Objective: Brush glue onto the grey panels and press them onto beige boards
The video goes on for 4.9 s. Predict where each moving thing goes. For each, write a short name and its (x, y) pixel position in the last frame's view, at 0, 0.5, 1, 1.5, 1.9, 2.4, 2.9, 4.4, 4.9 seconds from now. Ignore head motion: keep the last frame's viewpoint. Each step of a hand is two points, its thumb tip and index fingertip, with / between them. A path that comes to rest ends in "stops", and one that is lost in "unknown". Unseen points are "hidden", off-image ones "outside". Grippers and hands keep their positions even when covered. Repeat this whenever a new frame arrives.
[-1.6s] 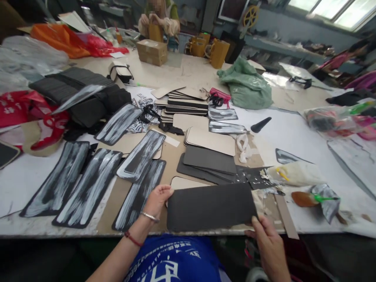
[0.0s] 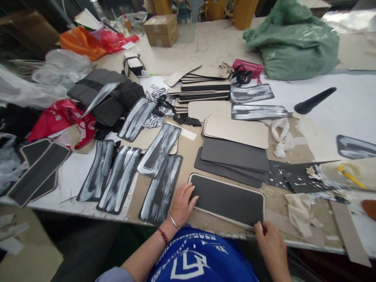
dark grey panel: (227, 201) (225, 200) (228, 197) (228, 197) (228, 197) (228, 197) (223, 200) (237, 227) (236, 231)
beige backing board: (224, 217) (224, 217) (224, 217) (224, 217) (224, 217) (224, 217) (222, 217) (230, 245) (227, 249)
left hand: (195, 196)/(196, 187) (202, 205)/(204, 191) (201, 205)/(204, 191) (202, 205)/(205, 191) (208, 196)/(209, 183) (209, 197)/(210, 181) (183, 185)/(185, 179) (194, 190)/(194, 183) (201, 185)/(200, 184)
right hand: (258, 223)/(260, 232) (260, 225)/(261, 232) (261, 224)/(258, 228) (249, 209)/(254, 204) (208, 202)/(212, 183) (249, 202)/(258, 188) (260, 204)/(264, 203) unknown

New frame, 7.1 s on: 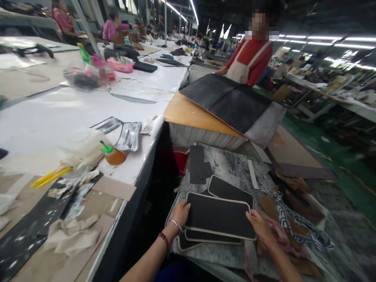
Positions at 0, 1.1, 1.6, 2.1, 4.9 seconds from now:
dark grey panel: (219, 216) (238, 192) hidden hidden hidden
beige backing board: (217, 233) (241, 183) hidden hidden hidden
left hand: (192, 204)/(192, 205) (214, 183)/(216, 182) unknown

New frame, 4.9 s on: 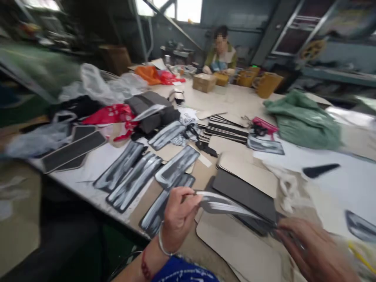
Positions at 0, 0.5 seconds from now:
glue-streaked grey panel: (234, 208) (248, 249)
left hand: (197, 204)/(206, 198) (215, 230)/(227, 225)

